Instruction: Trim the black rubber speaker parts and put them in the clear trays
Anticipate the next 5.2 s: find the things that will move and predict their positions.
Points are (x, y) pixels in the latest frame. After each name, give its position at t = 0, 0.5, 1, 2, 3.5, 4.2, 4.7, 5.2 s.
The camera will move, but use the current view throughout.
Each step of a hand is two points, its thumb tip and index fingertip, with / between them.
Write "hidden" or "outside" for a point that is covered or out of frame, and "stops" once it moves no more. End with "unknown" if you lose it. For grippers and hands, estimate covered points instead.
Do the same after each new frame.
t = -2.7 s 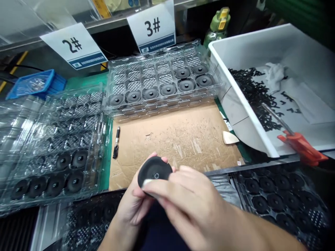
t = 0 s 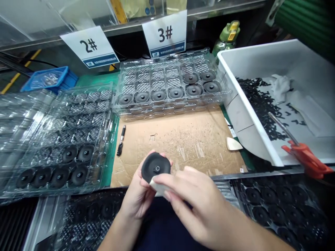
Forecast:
black rubber speaker disc: (156, 168) (165, 177) (161, 180) (152, 173) (154, 168) (154, 176) (159, 187) (158, 182)
white wedge-shaped sponge: (159, 187) (164, 156) (144, 160) (133, 179) (179, 157) (143, 155) (138, 174) (183, 156)
left hand: (162, 175)/(160, 154) (162, 182)/(164, 157) (160, 185)/(165, 164) (147, 177)/(156, 157) (142, 170)/(156, 157) (156, 173)/(159, 158) (156, 186)/(163, 161) (149, 189)/(164, 162)
right hand: (163, 188)/(147, 176) (179, 174)/(165, 162) (166, 168)/(146, 163) (153, 196)/(136, 180) (183, 156)/(178, 150) (156, 174)/(144, 159) (167, 171)/(146, 168) (188, 162)/(180, 151)

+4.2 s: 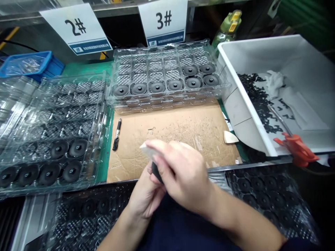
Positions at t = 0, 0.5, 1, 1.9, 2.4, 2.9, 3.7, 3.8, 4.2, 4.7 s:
black rubber speaker disc: (158, 171) (165, 182) (164, 176) (159, 167) (163, 176) (158, 170) (150, 159) (150, 160) (150, 164) (153, 167)
white wedge-shaped sponge: (148, 149) (145, 169) (186, 151) (151, 179) (174, 166) (134, 173) (174, 145) stops
left hand: (161, 168)/(162, 153) (162, 180)/(167, 156) (156, 183)/(168, 157) (156, 177)/(152, 153) (161, 185)/(157, 159) unknown
right hand: (162, 168)/(149, 154) (175, 165)/(152, 162) (190, 157)/(183, 146) (169, 190)/(154, 175) (180, 181)/(164, 170) (162, 173)/(144, 167) (178, 146)/(173, 140) stops

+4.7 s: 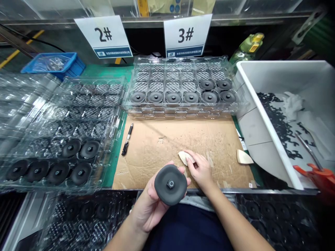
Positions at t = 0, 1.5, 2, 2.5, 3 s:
black rubber speaker disc: (171, 185) (173, 185) (173, 185) (172, 180) (169, 173)
left hand: (154, 189)/(172, 165) (157, 191)/(173, 166) (157, 190)/(172, 165) (157, 183)/(171, 163) (157, 172)/(168, 157)

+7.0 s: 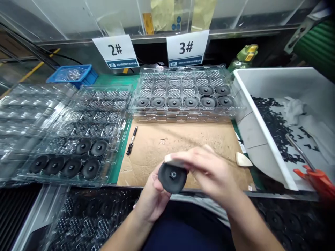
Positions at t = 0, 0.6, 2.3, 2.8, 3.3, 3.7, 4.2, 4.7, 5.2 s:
black rubber speaker disc: (173, 176) (170, 184) (190, 90) stops
white wedge-shaped sponge: (172, 160) (182, 167) hidden (180, 166) (180, 166) (180, 166) (180, 166) (180, 166) (178, 164)
black rubber speaker disc: hidden hidden outside outside outside outside (204, 157) (199, 194) (156, 163)
left hand: (159, 182)/(174, 160) (167, 199)/(159, 159) (195, 80)/(192, 81) unknown
right hand: (190, 165)/(174, 161) (191, 173)/(183, 164) (181, 128)/(180, 139) (180, 130)/(180, 135) (199, 101)/(193, 90) outside (199, 174)/(189, 156) (187, 195)/(186, 175) (183, 165)/(175, 159)

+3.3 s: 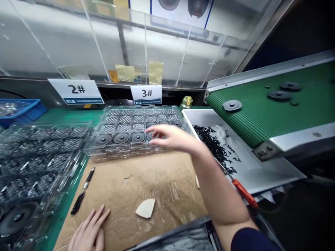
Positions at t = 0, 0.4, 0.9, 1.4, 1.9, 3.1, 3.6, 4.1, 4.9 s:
white wedge-shaped sponge: (146, 208) (146, 208) (146, 208) (146, 208) (145, 205) (147, 230) (149, 230) (151, 231) (141, 231)
black rubber speaker disc: (232, 105) (226, 105) (164, 192) (166, 240) (113, 215) (122, 229) (121, 230) (119, 236) (133, 221)
left hand: (102, 229)/(109, 211) (103, 231)/(109, 212) (130, 245)/(127, 225) outside/(165, 229) (97, 221)/(111, 202) (102, 241)/(120, 207) (103, 243)/(120, 207) (101, 250)/(119, 210) (121, 223)/(132, 204)
right hand: (151, 141)/(147, 132) (219, 111)/(217, 102) (155, 215)/(145, 197) (152, 249)/(151, 219) (148, 205)/(140, 200) (141, 230)/(136, 223) (141, 230)/(137, 224) (142, 228)/(138, 223) (147, 222)/(143, 218)

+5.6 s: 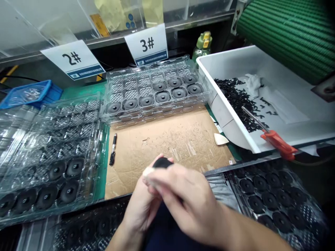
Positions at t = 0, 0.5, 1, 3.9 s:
white wedge-shaped sponge: (148, 174) (178, 187) (146, 212) (136, 192)
black rubber speaker disc: (163, 166) (164, 185) hidden (145, 180)
left hand: (162, 178)/(159, 156) (154, 200)/(162, 164) unknown
right hand: (167, 184)/(151, 173) (182, 197)/(166, 189) (169, 208)/(151, 209) (156, 200)/(136, 188)

